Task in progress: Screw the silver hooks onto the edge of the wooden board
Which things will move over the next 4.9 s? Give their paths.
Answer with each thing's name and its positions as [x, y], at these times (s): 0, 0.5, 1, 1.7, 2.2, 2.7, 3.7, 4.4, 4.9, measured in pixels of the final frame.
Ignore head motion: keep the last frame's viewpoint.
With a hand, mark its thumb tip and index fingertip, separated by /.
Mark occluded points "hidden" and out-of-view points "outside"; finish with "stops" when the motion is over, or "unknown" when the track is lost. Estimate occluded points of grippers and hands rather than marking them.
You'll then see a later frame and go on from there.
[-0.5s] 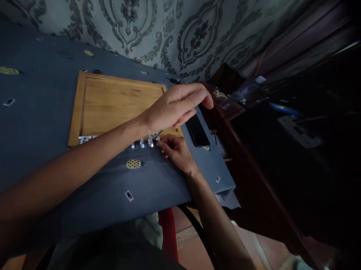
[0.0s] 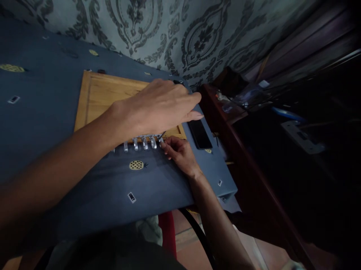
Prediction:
yellow and black screwdriver: [163, 134] hidden hidden hidden [169, 133] [167, 136] [167, 135] [165, 136] [178, 115]

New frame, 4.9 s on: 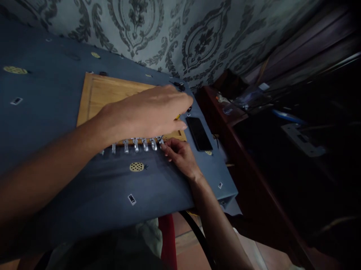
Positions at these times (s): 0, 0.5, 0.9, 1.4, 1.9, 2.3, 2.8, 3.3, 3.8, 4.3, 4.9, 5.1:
yellow and black screwdriver: [178, 118] [190, 121] [188, 117] [186, 116] [177, 125] [170, 131] [173, 131] [176, 131] [180, 130] [179, 136] [189, 134] [191, 134]
left hand: [181, 122]/[171, 121] [185, 123]/[178, 121] [179, 118]/[180, 118] [181, 116]/[184, 122] [213, 95]/[200, 117] [216, 100]/[207, 122] [217, 96]/[210, 119] [217, 103]/[212, 118] [229, 91]/[213, 116] [236, 92]/[213, 119] [229, 106]/[218, 125] [233, 107]/[220, 125]
right hand: [157, 145]/[165, 152] [158, 144]/[165, 152] [157, 145]/[165, 151] [158, 144]/[165, 152] [158, 145]/[166, 152] [157, 144]/[165, 151] [157, 145]/[163, 150] [157, 145]/[163, 150] [160, 143]/[163, 149] [160, 143]/[164, 149] [164, 141]/[166, 150] [169, 138]/[170, 146]

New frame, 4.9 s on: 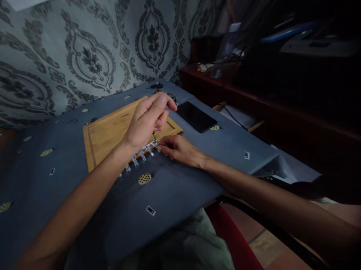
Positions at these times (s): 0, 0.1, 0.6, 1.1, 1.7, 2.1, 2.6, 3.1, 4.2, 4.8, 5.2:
yellow and black screwdriver: [155, 133] [155, 133] [157, 127] [156, 126] [156, 127] [153, 129] [149, 127] hidden [143, 119] [148, 122] [151, 128]
left hand: [169, 93]/[173, 112] [171, 92]/[175, 111] [151, 89]/[163, 90] [157, 127]/[151, 117] [157, 152]/[152, 146] [160, 150]/[154, 148] [159, 151]/[151, 153] [159, 151]/[152, 151] [157, 150]/[152, 149] [152, 111]/[157, 117] [150, 114]/[146, 111]
right hand: [155, 147]/[163, 153] [159, 142]/[164, 147] [154, 119]/[150, 117] [150, 118]/[141, 110] [149, 118]/[143, 114] [134, 118]/[134, 120] [114, 87]/[133, 123] [134, 83]/[147, 121] [128, 90]/[144, 124] [139, 84]/[124, 97] [157, 143]/[161, 146]

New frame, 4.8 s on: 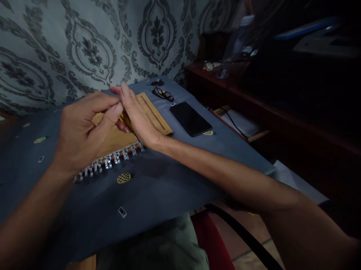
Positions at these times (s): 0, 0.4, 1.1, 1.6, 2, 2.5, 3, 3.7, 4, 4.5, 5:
yellow and black screwdriver: [122, 119] [127, 125] [134, 121] [140, 127] [142, 128] [140, 128] [143, 129] [140, 129] [147, 126] [142, 126] [146, 126]
left hand: [121, 107]/[130, 114] [125, 111]/[123, 107] [130, 109]/[126, 106] [127, 98]/[138, 102] [134, 101]/[145, 97] [130, 94]/[146, 100] [141, 94]/[147, 103] [116, 69]/[141, 97] [137, 59]/[147, 103] [130, 61]/[146, 101] [144, 66]/[147, 108]
right hand: [108, 77]/[103, 90] [138, 142]/[142, 145] [142, 153]/[145, 156] stops

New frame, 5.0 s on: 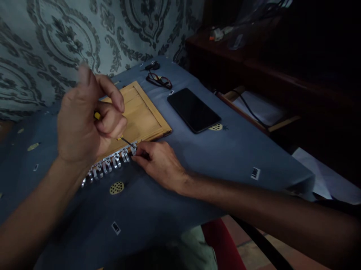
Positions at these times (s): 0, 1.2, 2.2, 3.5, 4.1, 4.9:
left hand: [95, 40]/[117, 111] [125, 71]/[129, 103] [103, 64]/[112, 105] [106, 63]/[122, 101] [101, 61]/[118, 107] [107, 71]/[118, 106]

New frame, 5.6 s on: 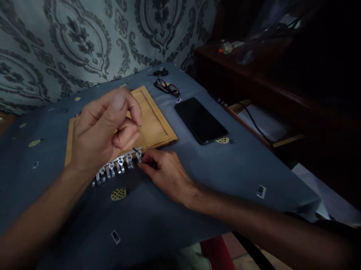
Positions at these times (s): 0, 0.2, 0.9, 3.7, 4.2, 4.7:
yellow and black screwdriver: [134, 149] [135, 149] hidden hidden hidden [131, 141]
left hand: [130, 89]/[138, 128] [132, 86]/[139, 128] [135, 87]/[147, 128] unknown

